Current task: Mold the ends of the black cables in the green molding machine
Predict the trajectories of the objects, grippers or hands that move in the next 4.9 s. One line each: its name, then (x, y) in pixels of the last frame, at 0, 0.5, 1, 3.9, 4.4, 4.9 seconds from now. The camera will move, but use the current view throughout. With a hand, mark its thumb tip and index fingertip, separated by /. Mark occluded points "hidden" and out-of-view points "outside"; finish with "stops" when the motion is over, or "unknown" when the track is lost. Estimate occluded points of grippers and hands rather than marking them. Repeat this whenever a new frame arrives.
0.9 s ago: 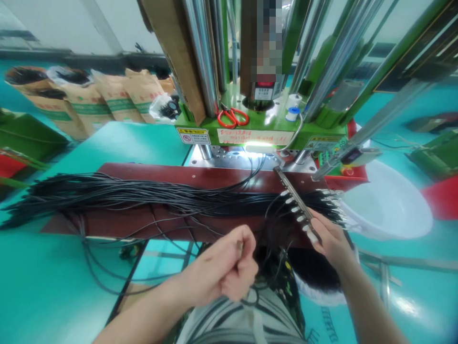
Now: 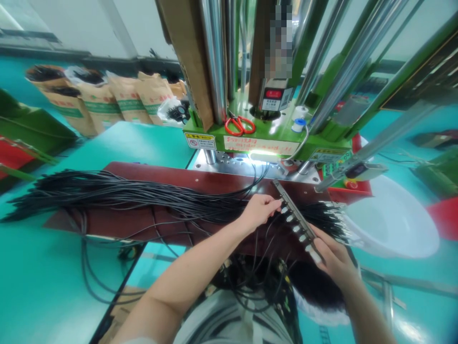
slotted metal fixture bar: (295, 217) (291, 215) (292, 205) (274, 187) stops
small bunch of black cables: (270, 241) (267, 239) (277, 234) (269, 212) stops
small bunch of black cables: (258, 179) (258, 179) (258, 179) (261, 163) (259, 158) (274, 182)
left hand: (282, 200)/(279, 210) (278, 199)/(276, 208) (263, 191)/(264, 192) (262, 163)/(260, 162) (261, 161)/(260, 159) (277, 171)/(288, 174)
right hand: (313, 237)/(304, 224) (306, 237)/(299, 221) (313, 219)/(305, 209) unknown

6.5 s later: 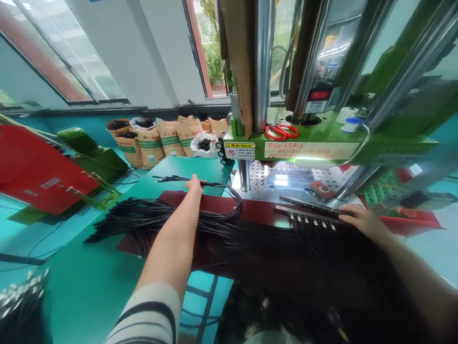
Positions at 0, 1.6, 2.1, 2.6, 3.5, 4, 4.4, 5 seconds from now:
slotted metal fixture bar: (311, 206) (329, 204) (329, 204) (329, 204) (329, 204) (329, 204) (329, 204) hidden
small bunch of black cables: (308, 244) (304, 200) (297, 191) (296, 190) (308, 196) (308, 196) (308, 196) (300, 199)

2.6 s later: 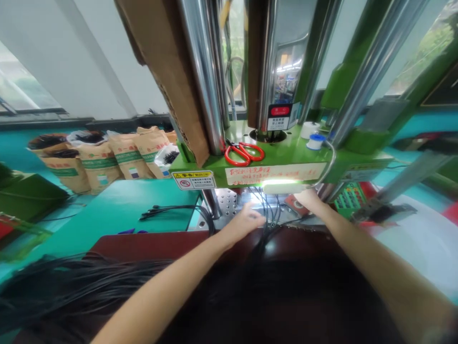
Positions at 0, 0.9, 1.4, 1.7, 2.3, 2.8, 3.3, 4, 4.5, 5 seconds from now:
small bunch of black cables: (270, 215) (283, 226) (283, 226) (283, 226) (277, 220) stops
left hand: (265, 223)/(261, 209) (203, 275)/(207, 260) (211, 272)/(214, 259) (247, 252)/(243, 228) (248, 197)/(248, 193) (258, 191)/(258, 190) (255, 192)/(257, 191) (267, 194)/(266, 195) (266, 192)/(264, 187) (267, 195)/(263, 189)
right hand: (288, 193)/(284, 195) (334, 275)/(323, 270) (325, 281)/(320, 253) (313, 238)/(305, 226) (283, 192)/(281, 194) (278, 193)/(276, 190) (278, 193)/(273, 190) (270, 191)/(267, 191) (270, 193)/(268, 191) (266, 194)/(266, 193)

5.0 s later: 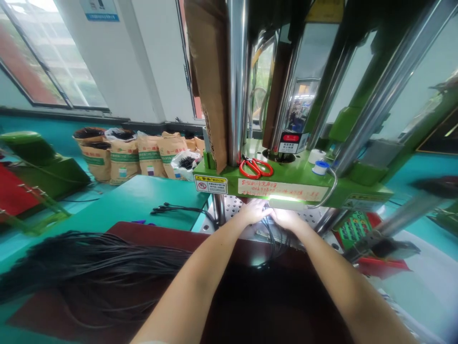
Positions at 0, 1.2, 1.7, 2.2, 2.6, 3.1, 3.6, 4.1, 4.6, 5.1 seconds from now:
small bunch of black cables: (276, 239) hidden hidden (282, 255) stops
left hand: (271, 210)/(267, 205) (279, 268)/(282, 247) unknown

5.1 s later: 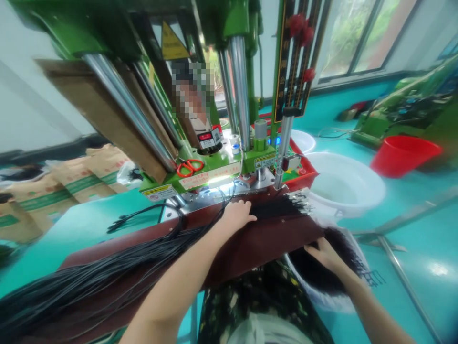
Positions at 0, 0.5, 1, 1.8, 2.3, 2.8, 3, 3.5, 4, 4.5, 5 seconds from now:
slotted metal fixture bar: hidden hidden hidden hidden hidden hidden hidden hidden hidden (248, 192) (253, 200)
small bunch of black cables: hidden hidden hidden (251, 196) (265, 231) (262, 249) (271, 246) (272, 243) (265, 240) (253, 232) (255, 236)
left hand: (255, 218)/(248, 207) (246, 214)/(247, 209) (251, 218)/(247, 208) (237, 208)/(238, 218) (253, 251)/(248, 258) (277, 249)/(276, 254) (282, 241)/(284, 254) (280, 224)/(284, 238) (274, 216)/(277, 228) (254, 205)/(258, 215) (259, 209)/(256, 216)
right hand: (305, 243)/(302, 234) (306, 243)/(303, 234) (304, 242)/(301, 232) (324, 228)/(318, 218) (269, 207)/(257, 207) (263, 227)/(250, 214) (270, 209)/(257, 206) (268, 207)/(253, 201) (253, 206)/(243, 193) (255, 192)/(250, 190) (275, 212)/(274, 212)

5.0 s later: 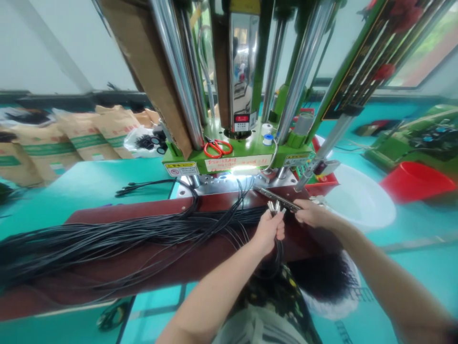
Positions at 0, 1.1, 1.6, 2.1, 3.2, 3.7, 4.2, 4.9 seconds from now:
slotted metal fixture bar: (278, 199) (299, 208) (293, 208) (290, 210) (286, 208) (289, 210) (287, 213) (288, 217)
small bunch of black cables: (276, 236) (278, 241) (282, 244) (281, 244) (278, 245) (278, 244) (275, 247) (273, 244)
left hand: (286, 210)/(279, 216) (292, 216)/(285, 220) (301, 224)/(291, 226) (292, 217)/(288, 225) (292, 218)/(285, 225) (288, 215)/(280, 220) (278, 209)/(279, 217) (281, 210)/(274, 221)
right hand: (298, 216)/(297, 216) (310, 221)/(303, 212) (307, 221)/(298, 214) (303, 224)/(295, 215) (303, 226)/(295, 217) stops

